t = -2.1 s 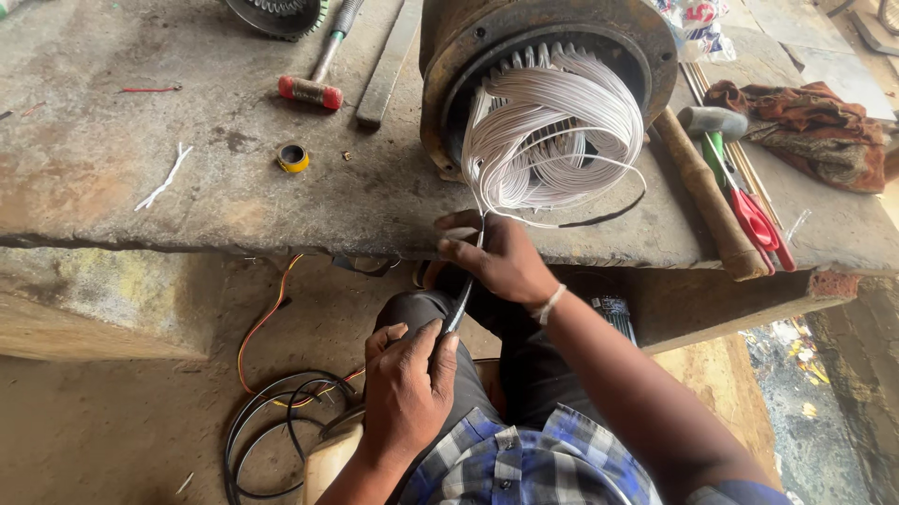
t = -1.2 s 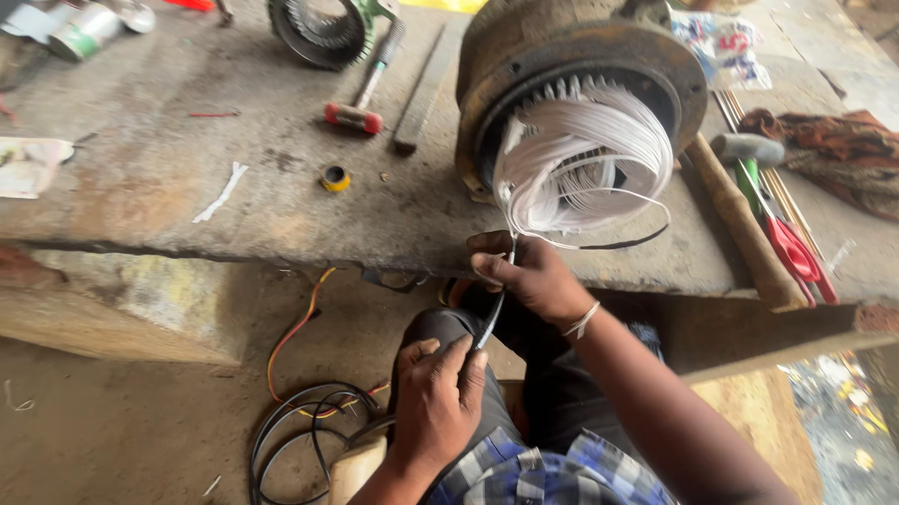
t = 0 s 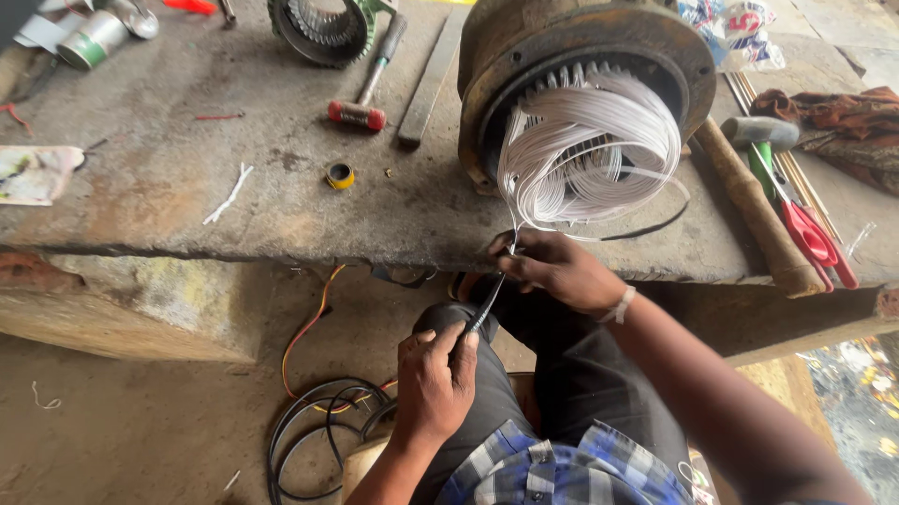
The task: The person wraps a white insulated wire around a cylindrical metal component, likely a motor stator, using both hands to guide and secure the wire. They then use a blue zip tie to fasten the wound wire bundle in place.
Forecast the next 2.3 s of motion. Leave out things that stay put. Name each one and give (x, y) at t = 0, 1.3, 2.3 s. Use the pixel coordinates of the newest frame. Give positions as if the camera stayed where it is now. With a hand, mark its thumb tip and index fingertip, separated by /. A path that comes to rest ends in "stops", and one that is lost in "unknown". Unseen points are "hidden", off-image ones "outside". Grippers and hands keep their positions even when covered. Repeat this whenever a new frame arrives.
black power cable: (483, 309) (464, 303) (545, 278)
left hand: (476, 336)/(468, 327) (483, 223)/(486, 245) (604, 148)/(613, 107)
right hand: (508, 268)/(494, 254) (572, 352)/(575, 324) (637, 171)/(639, 116)

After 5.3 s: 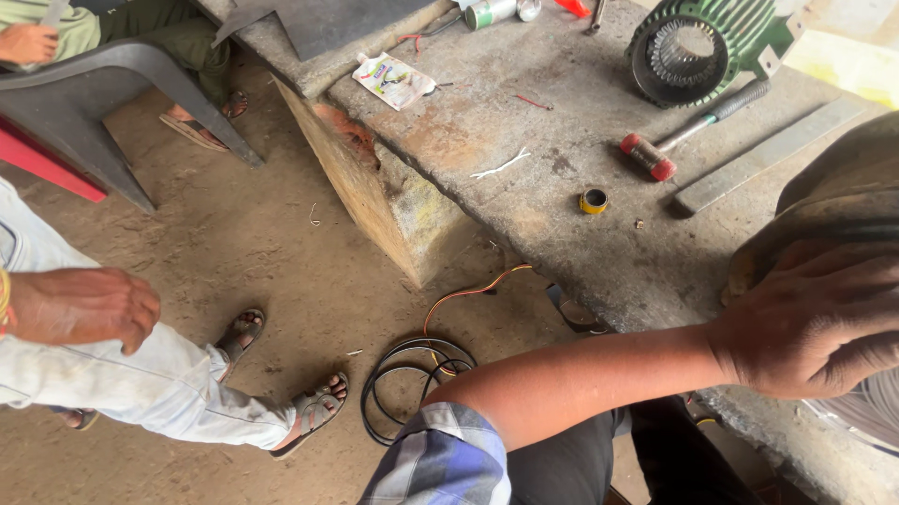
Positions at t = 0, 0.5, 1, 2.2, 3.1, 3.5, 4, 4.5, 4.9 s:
black power cable: (731, 456) (731, 456) (731, 456) (731, 456) (731, 456) (731, 456) (731, 456) (731, 456) (666, 399)
left hand: outside (895, 377)/outside outside (708, 381)/(756, 365) (730, 375)/(761, 342) (747, 379)/(772, 349) (551, 392)/(611, 421) (716, 398)/(790, 384) (731, 371)/(787, 350)

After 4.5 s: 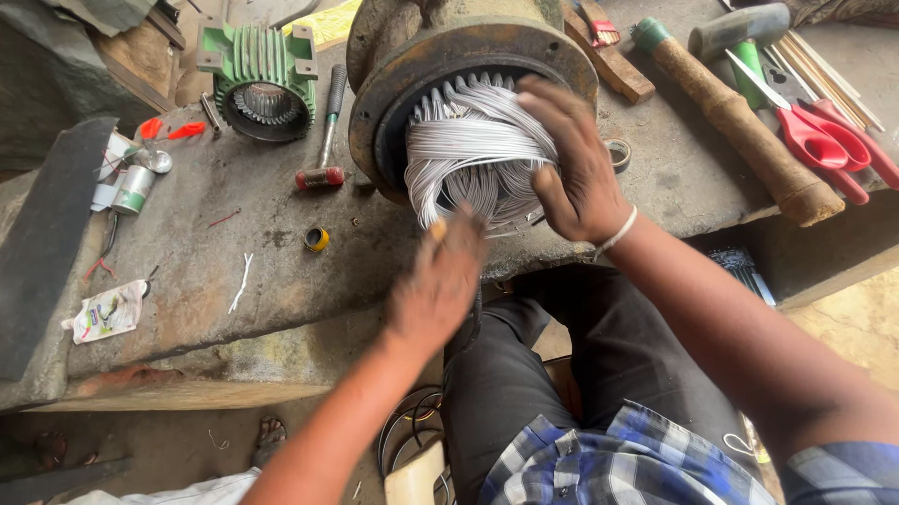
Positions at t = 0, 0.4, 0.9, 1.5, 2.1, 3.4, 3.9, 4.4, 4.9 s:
black power cable: (476, 317) (476, 292) (571, 356) (655, 241) (655, 213) (526, 165) (534, 156) (550, 147) (548, 151)
left hand: (472, 269)/(483, 223) (462, 247)/(465, 207) (459, 238)/(469, 210) (518, 238)/(475, 204) (529, 230)/(490, 203) (496, 192)/(478, 181) (511, 160)/(522, 119) (487, 152)/(524, 116) (512, 156)/(527, 121)
right hand: (541, 172)/(527, 101) (497, 364)/(464, 343) (548, 355)/(552, 343) (622, 159)/(599, 166) (629, 122)/(621, 102) (526, 170)/(553, 60) (516, 170)/(525, 91) (547, 180)/(573, 108) (556, 183)/(582, 131)

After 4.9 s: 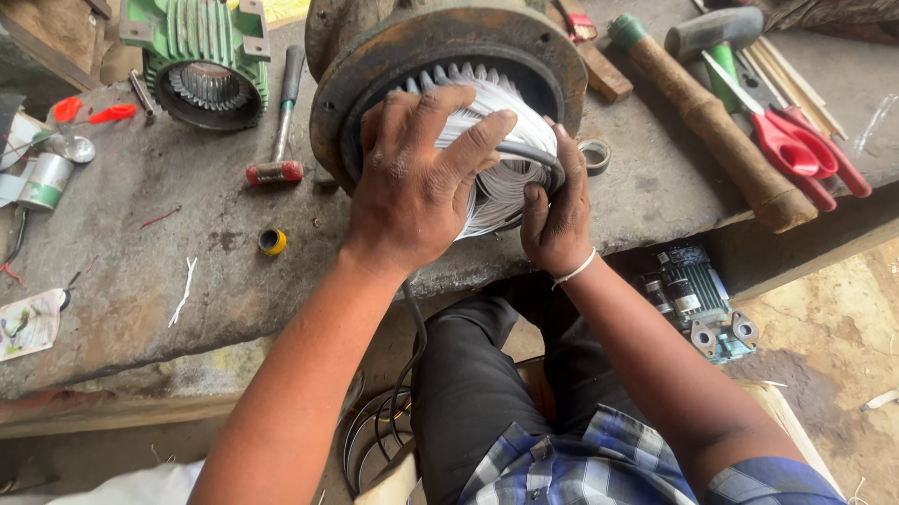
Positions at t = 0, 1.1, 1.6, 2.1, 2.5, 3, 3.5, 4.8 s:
black power cable: (531, 151) (505, 151) (463, 162) (454, 160) (460, 169) (504, 147) (483, 153) (507, 158)
left hand: (494, 156)/(513, 119) (496, 169)/(484, 118) (425, 258)/(435, 205) (541, 230)/(511, 161) (527, 187)/(515, 158) (480, 197)/(461, 136) (445, 128)/(452, 77) (477, 112)/(473, 78)
right hand: (535, 184)/(564, 130) (497, 165)/(496, 98) (498, 162)/(494, 105) (504, 150)/(495, 98) (505, 155)/(505, 104) (503, 150)/(502, 99) (489, 164)/(501, 95) (513, 144)/(503, 99)

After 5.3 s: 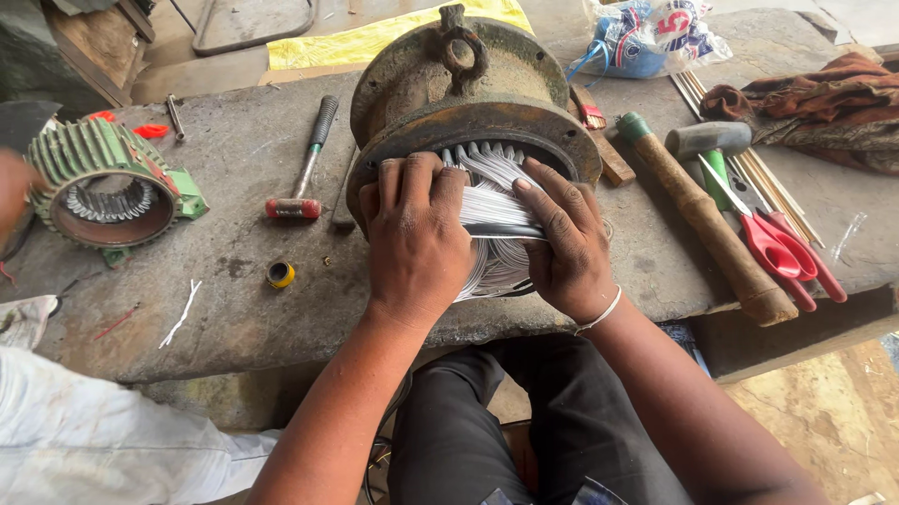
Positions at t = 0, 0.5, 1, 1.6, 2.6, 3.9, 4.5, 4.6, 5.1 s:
black power cable: (499, 230) (495, 228) (510, 232) (519, 240) (495, 231) (521, 259) (524, 256) (524, 252) (531, 239)
blue plastic twine: (584, 59) (584, 59) (584, 59) (584, 59) (584, 59) (598, 53) (708, 65) (725, 102) (827, 287)
left hand: (454, 211)/(461, 181) (492, 223)/(471, 175) (485, 248)/(482, 220) (467, 235)/(494, 195) (474, 226)/(478, 147) (459, 225)/(465, 190) (449, 222)/(465, 186) (451, 223)/(466, 188) (463, 189)/(473, 169)
right hand: (518, 229)/(523, 179) (520, 233)/(518, 182) (521, 229)/(543, 208) (524, 236)/(547, 225) (509, 226)/(529, 173) (613, 21)/(626, 13) (739, 74)/(715, 75) (739, 131)/(719, 118) (835, 496)/(766, 365)

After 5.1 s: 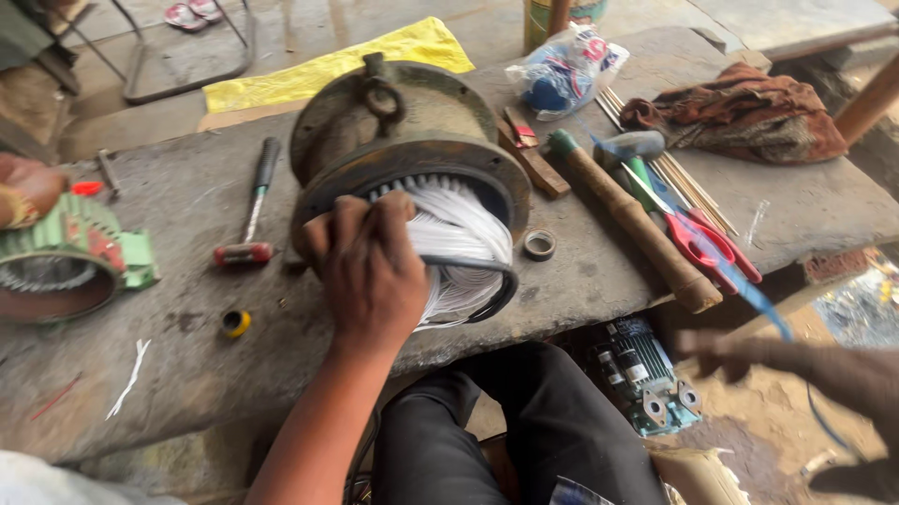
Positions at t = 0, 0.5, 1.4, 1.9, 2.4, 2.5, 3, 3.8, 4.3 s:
black power cable: (471, 262) (471, 259) (459, 275) (435, 303) (435, 306) (444, 293) (462, 272) (473, 245) (469, 256)
blue plastic twine: (730, 274) (616, 296) (638, 244) (640, 224) (641, 211) (635, 196) (613, 239) (616, 386) (447, 165)
left hand: (402, 222)/(407, 203) (408, 213)/(409, 197) (390, 234)/(390, 211) (407, 269)/(365, 252) (391, 232)/(372, 236) (390, 228)/(378, 236) (387, 233)/(393, 214) (413, 202)/(411, 180) (398, 226)/(397, 176)
right hand: (766, 458)/(695, 349) (645, 383)/(574, 176) (666, 447)/(574, 430) unknown

